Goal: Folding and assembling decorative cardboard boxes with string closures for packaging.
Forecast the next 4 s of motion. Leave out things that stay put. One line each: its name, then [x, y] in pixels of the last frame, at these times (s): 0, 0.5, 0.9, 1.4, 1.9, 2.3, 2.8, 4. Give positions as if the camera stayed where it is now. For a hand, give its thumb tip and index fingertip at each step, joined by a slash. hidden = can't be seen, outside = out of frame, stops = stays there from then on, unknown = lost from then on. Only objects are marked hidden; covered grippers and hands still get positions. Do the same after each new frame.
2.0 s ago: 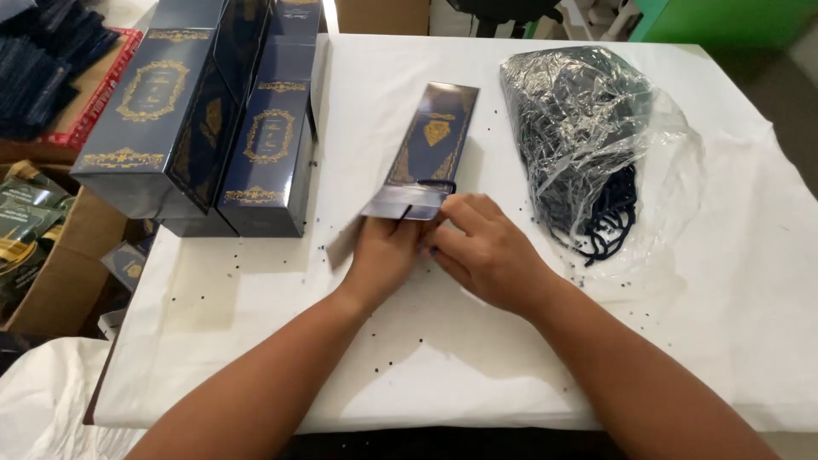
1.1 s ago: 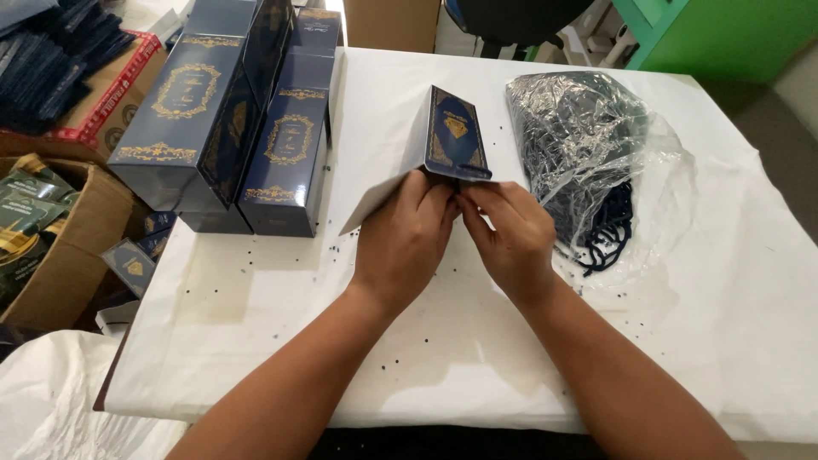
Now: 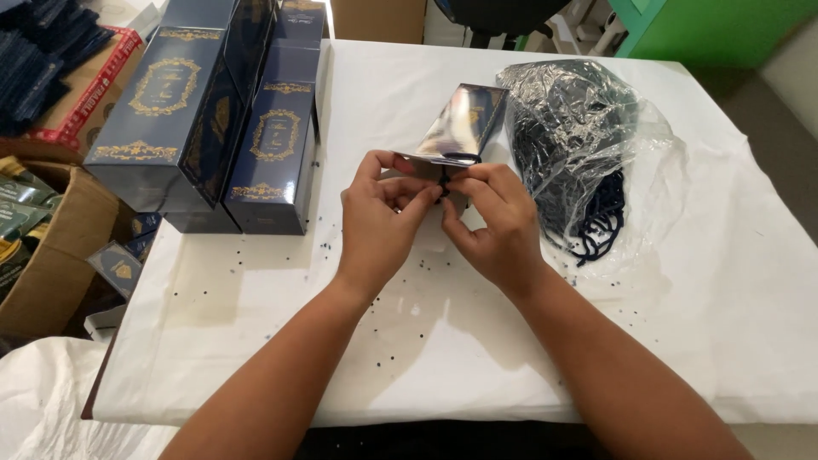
left hand: [435, 192]/[413, 172] [443, 190]/[446, 178] [445, 197]/[449, 180] [435, 190]/[440, 187] [446, 196]/[450, 192] [443, 190]/[445, 190] [446, 198]/[441, 193] [455, 198]/[447, 193]

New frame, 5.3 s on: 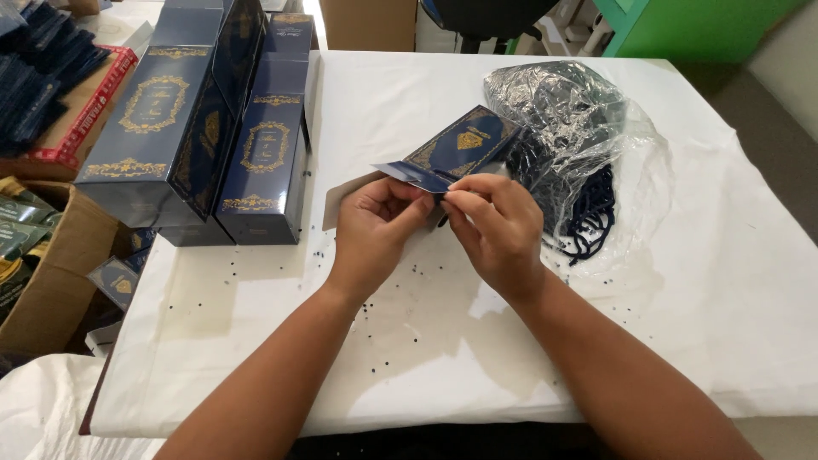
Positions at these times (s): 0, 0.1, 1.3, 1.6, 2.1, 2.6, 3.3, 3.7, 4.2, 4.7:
short navy cord: [441, 199] [442, 200] [436, 198] [434, 199] [441, 206] [437, 208] [426, 220] [425, 214] [434, 214] [436, 219]
left hand: [433, 202]/[428, 199] [440, 204]/[433, 202] [429, 196]/[430, 198] [421, 193]/[422, 195] [434, 205]/[430, 203] [445, 217]/[437, 191] [432, 222]/[425, 212] [425, 215]/[417, 211] [424, 213]/[423, 203] [424, 220]/[426, 217]
right hand: [444, 196]/[442, 196] [448, 195]/[446, 195] [442, 198]/[440, 192] [443, 198]/[445, 198] [451, 205]/[446, 204] [448, 204]/[440, 205] [435, 216]/[434, 222] [440, 211]/[439, 217] [448, 208]/[442, 217] [436, 216]/[435, 213]

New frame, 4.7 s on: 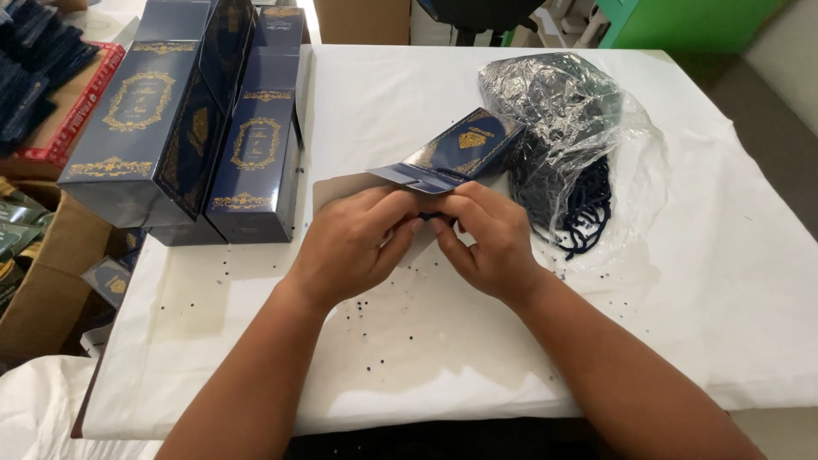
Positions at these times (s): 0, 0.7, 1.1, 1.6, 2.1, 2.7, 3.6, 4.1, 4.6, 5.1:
navy and gold cardboard box: [460, 151] [460, 152] [456, 153] [455, 153] [458, 149] [456, 153] [454, 152] [445, 175] [399, 98] [369, 119]
short navy cord: [429, 216] [426, 211] [426, 214] [425, 216] [428, 217] [417, 224] [413, 221] [431, 222] [445, 216] [458, 212]
left hand: [418, 217]/[419, 215] [408, 209]/[413, 216] [420, 215]/[418, 220] [418, 212]/[413, 231] [444, 227]/[442, 194] [421, 225]/[415, 218] [409, 221]/[405, 216] [421, 215]/[388, 162] [433, 243]/[367, 139] [395, 211]/[386, 162]
right hand: [429, 213]/[429, 210] [433, 207]/[435, 210] [429, 211]/[431, 215] [425, 215]/[430, 219] [432, 211]/[434, 215] [425, 219]/[429, 222] [425, 211]/[431, 219] [478, 182]/[486, 229] [426, 227]/[464, 147] [462, 282]/[440, 165]

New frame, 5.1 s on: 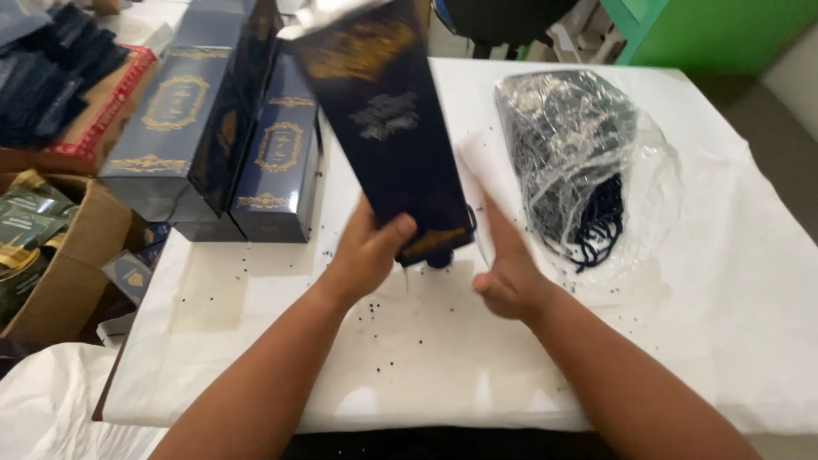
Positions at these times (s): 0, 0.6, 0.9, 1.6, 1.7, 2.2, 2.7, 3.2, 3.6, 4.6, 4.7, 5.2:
navy and gold cardboard box: [390, 128] [404, 102] [127, 71] hidden hidden hidden hidden hidden hidden hidden hidden hidden
navy and gold cardboard box: [183, 112] [183, 112] [183, 112] [183, 112] [183, 112] [141, 151] [103, 164] [31, 224] outside [438, 284] [443, 276] [413, 195]
short navy cord: [472, 220] [265, 158] [141, 121] hidden hidden hidden hidden hidden hidden hidden hidden hidden
left hand: [410, 217]/[403, 169] [338, 182]/[318, 80] [79, 125]/[95, 118] [50, 152]/[31, 126] [178, 166]/[69, 78] [178, 213]/[105, 175] [138, 229]/[70, 205] [53, 307]/outside outside [381, 154]/[406, 207] [369, 141]/[403, 195] [427, 214]/[379, 165]
right hand: [476, 287]/[457, 174] [602, 233]/[567, 177] [633, 239]/[592, 205] [516, 209]/[489, 204] [494, 211]/[466, 206] [447, 237]/[429, 231] [448, 235]/[431, 236] [447, 235]/[431, 238] [446, 235]/[430, 238] [473, 326]/[415, 223] [463, 323]/[428, 216] [453, 222]/[448, 198]

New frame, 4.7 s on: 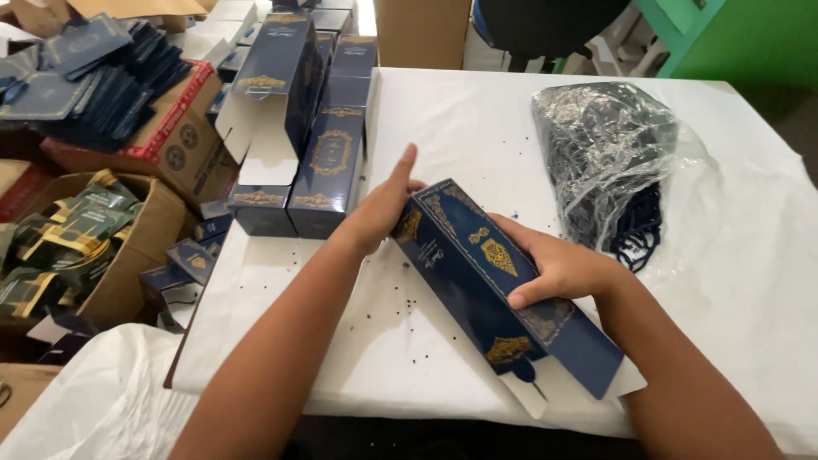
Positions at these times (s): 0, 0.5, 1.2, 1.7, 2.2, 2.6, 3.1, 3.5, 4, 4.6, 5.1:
navy and gold cardboard box: [481, 273] [453, 196] [448, 247] [446, 249] [448, 243] [447, 223] [437, 157] [473, 155] stops
short navy cord: hidden hidden hidden hidden hidden hidden hidden hidden hidden [614, 196] [556, 217]
left hand: [418, 142]/[444, 195] [468, 213]/[422, 167] [426, 215]/[464, 164] [420, 215]/[458, 164] [420, 214]/[458, 163] [416, 197]/[444, 151] [429, 173]/[410, 158] [443, 186]/[425, 149] [478, 243]/[472, 242] [482, 273]/[435, 271] [493, 247]/[456, 209]
right hand: [500, 317]/[467, 215] [491, 223]/[486, 200] [537, 204]/[546, 172] [560, 189]/[556, 192] [587, 174]/[571, 184] [597, 185]/[578, 195] [497, 214]/[492, 209] [669, 225]/[629, 222] [656, 172]/[643, 190] [608, 199]/[619, 206] [678, 167]/[672, 213]

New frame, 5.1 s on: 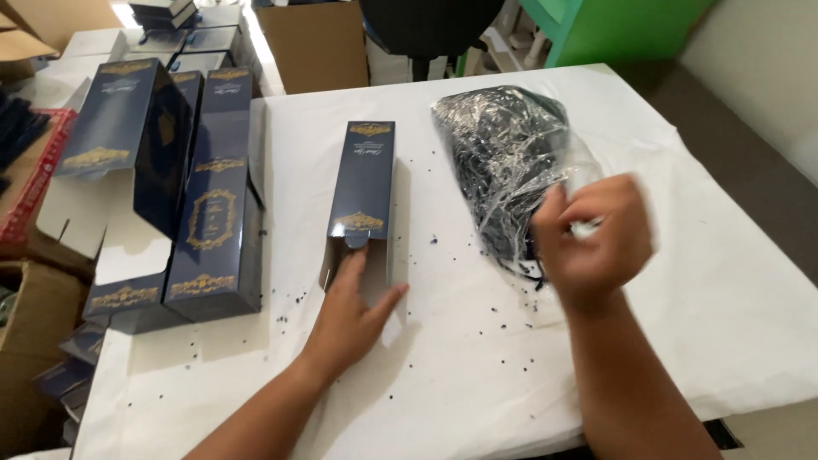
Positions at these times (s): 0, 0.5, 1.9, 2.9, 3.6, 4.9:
navy and gold cardboard box: [363, 183] [354, 183] [400, 184] [357, 192] [370, 167] [350, 185]
short navy cord: [467, 233] [409, 271] [409, 257] [405, 249] [407, 251] [396, 247]
left hand: [407, 284]/[365, 246] [339, 260]/[339, 227] [386, 286]/[390, 258] [347, 259]/[344, 235] [360, 262]/[374, 256] [353, 264]/[358, 250]
right hand: [560, 180]/[563, 228] [402, 288]/[395, 267] [412, 255]/[419, 258] [416, 250]/[395, 235] [410, 257]/[397, 247] [400, 245]/[391, 243]

